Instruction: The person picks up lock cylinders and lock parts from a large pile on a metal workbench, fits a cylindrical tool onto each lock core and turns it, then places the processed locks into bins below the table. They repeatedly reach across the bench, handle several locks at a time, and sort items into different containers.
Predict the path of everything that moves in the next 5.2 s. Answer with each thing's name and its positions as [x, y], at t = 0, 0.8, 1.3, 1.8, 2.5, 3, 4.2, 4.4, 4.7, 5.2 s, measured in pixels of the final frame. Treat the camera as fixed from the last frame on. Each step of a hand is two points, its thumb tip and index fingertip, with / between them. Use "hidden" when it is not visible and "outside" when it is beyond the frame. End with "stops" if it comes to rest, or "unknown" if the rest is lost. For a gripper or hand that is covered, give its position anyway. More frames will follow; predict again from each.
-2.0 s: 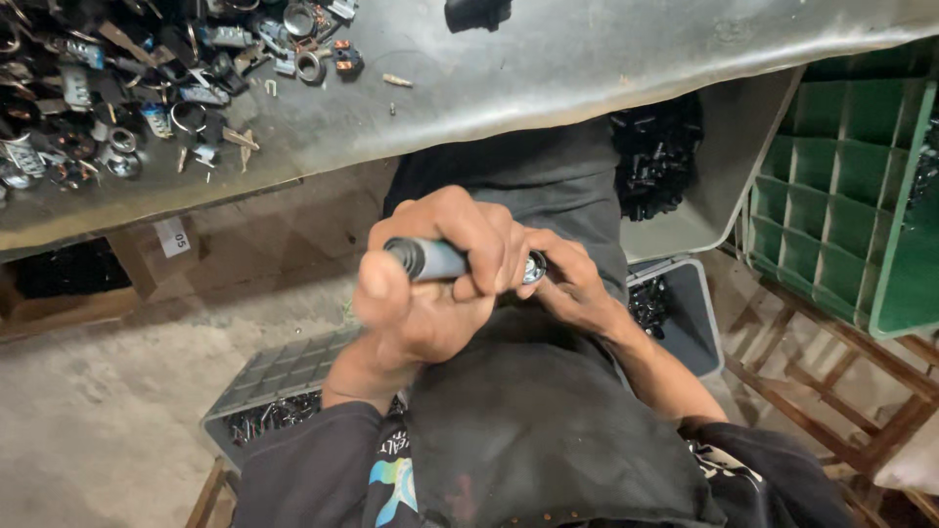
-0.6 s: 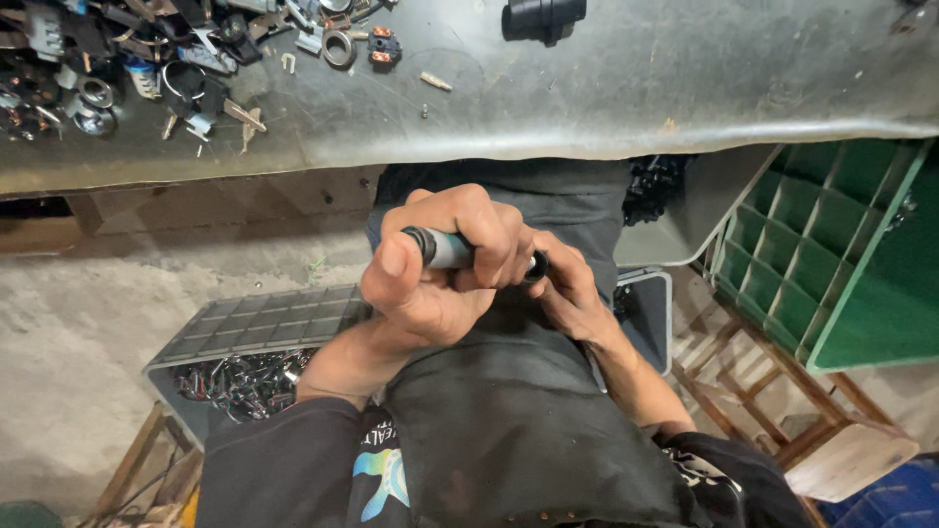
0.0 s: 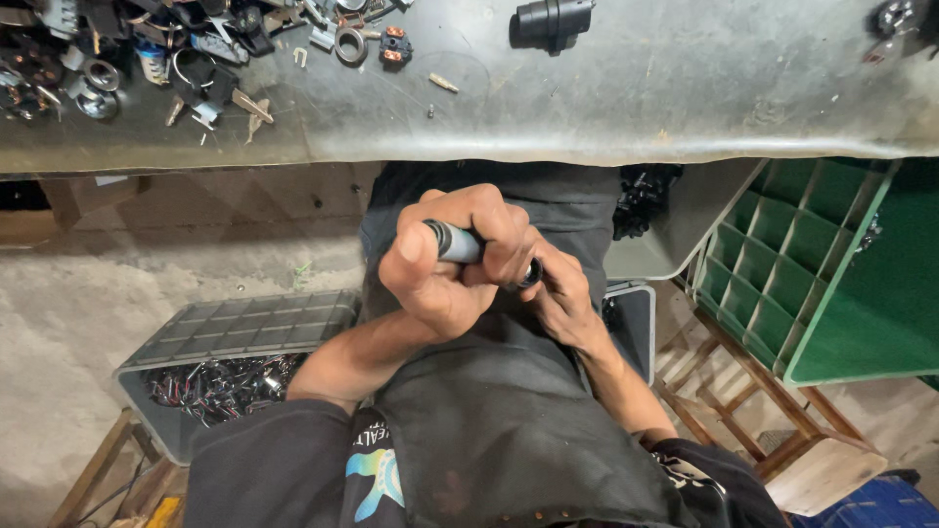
gray-handled screwdriver tool: [453, 243] [375, 324] [368, 220] [328, 215] [480, 218] [472, 230] [429, 252] [401, 293] [475, 297] [474, 264]
black ignition lock cylinder: [530, 273] [546, 258] hidden hidden hidden hidden hidden hidden hidden hidden
empty black lock housing: [552, 23] [552, 23] [552, 23] [552, 23] [552, 41] [680, 233] hidden hidden hidden hidden
black ignition lock cylinder: hidden hidden outside outside outside outside [654, 207] [572, 247] [538, 264] [543, 273]
left hand: [401, 230]/[479, 268] [366, 346]/[425, 322] [415, 200]/[412, 238] [373, 192]/[366, 236] [536, 196]/[510, 217] [530, 203]/[506, 222] [500, 249]/[474, 252] [396, 333]/[460, 312] [457, 337]/[518, 318] [451, 275]/[514, 291]
right hand: [515, 281]/[513, 261] [556, 284]/[529, 225] outside unknown

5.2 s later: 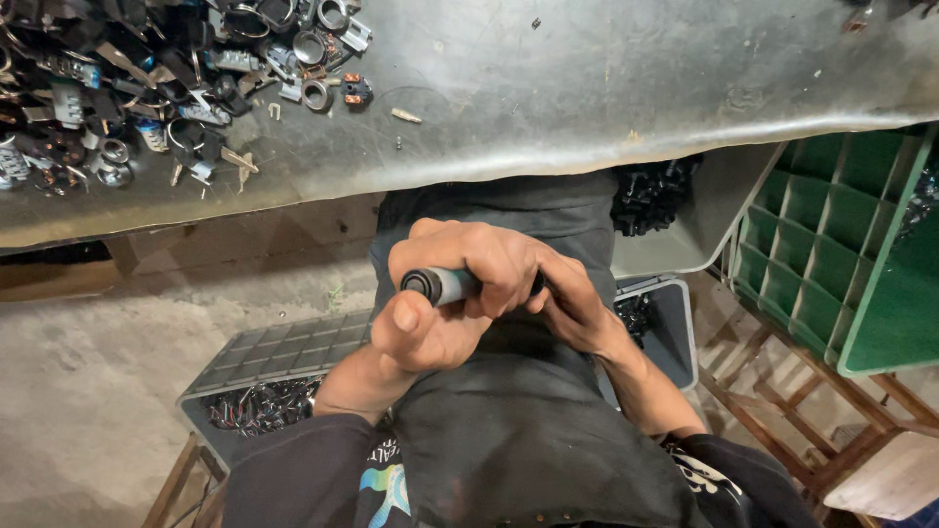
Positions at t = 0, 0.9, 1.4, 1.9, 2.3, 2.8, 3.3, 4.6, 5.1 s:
gray-handled screwdriver tool: [436, 286] [426, 291] [418, 287] [454, 261] [414, 260] [510, 259] [499, 283] [492, 253] [464, 242]
black ignition lock cylinder: [538, 282] [546, 283] [545, 282] [561, 291] [579, 248] [628, 223] [685, 218] hidden hidden
left hand: [401, 302]/[487, 307] [386, 304]/[465, 314] [375, 303]/[461, 311] [436, 249]/[495, 285] [393, 274]/[449, 285] [558, 257]/[531, 274] [545, 278]/[516, 294] [539, 236]/[528, 228] [479, 250]/[482, 209]
right hand: [524, 300]/[514, 262] [536, 283]/[523, 276] [537, 293]/[520, 263] [543, 315]/[543, 275] [602, 258]/[559, 220] [644, 234]/[621, 190] [707, 217]/[693, 180] [579, 189]/[554, 157] [490, 226]/[471, 107]

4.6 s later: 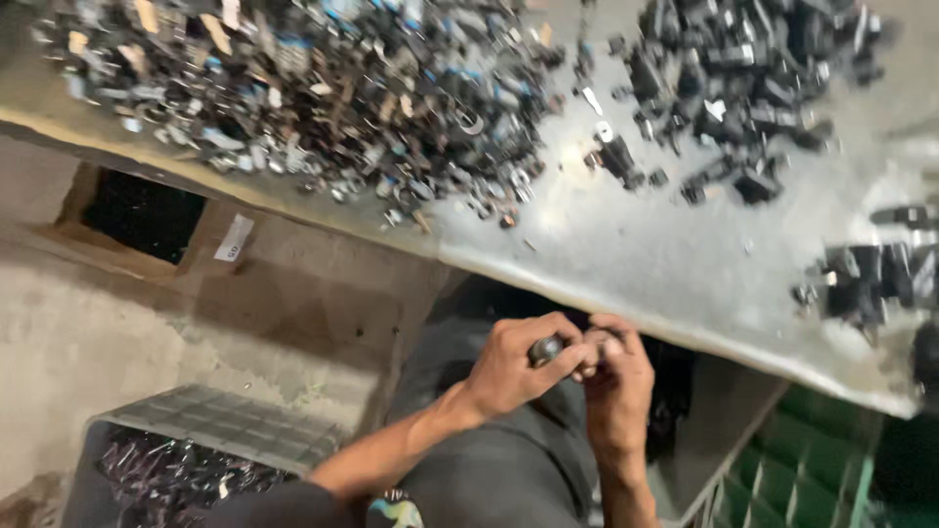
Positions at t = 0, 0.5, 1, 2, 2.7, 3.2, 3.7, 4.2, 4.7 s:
gray-handled screwdriver tool: [546, 351] [527, 336] [523, 316] [467, 306] [494, 317] [533, 323] [514, 337] [442, 347] [524, 343]
black ignition lock cylinder: [616, 157] [616, 157] [616, 157] [617, 169] [569, 377] [569, 379] [570, 381] [570, 383] [576, 315]
left hand: [587, 349]/[577, 345] [534, 348]/[552, 318] [502, 322]/[534, 291] [479, 300]/[480, 280] [512, 324]/[542, 334] [568, 333]/[575, 349] [572, 329]/[550, 363] [522, 338]/[506, 353] [547, 342]/[543, 318]
right hand: [612, 346]/[599, 318] [555, 329]/[565, 259] [557, 297]/[548, 245] [604, 185]/[619, 154] [564, 392]/[555, 362] [550, 404]/[545, 388] [551, 405]/[546, 400] [574, 405]/[559, 369] [594, 337]/[583, 301]

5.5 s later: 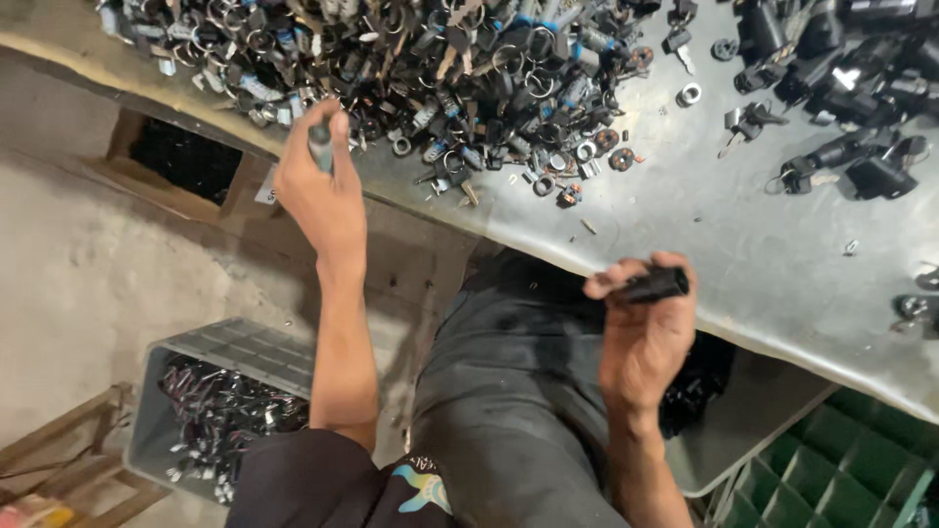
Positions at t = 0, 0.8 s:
black ignition lock cylinder: [653, 285] [683, 342]
left hand: [345, 112]/[333, 106] [504, 280]/[495, 269]
right hand: [667, 292]/[658, 258] [696, 360]/[680, 319]

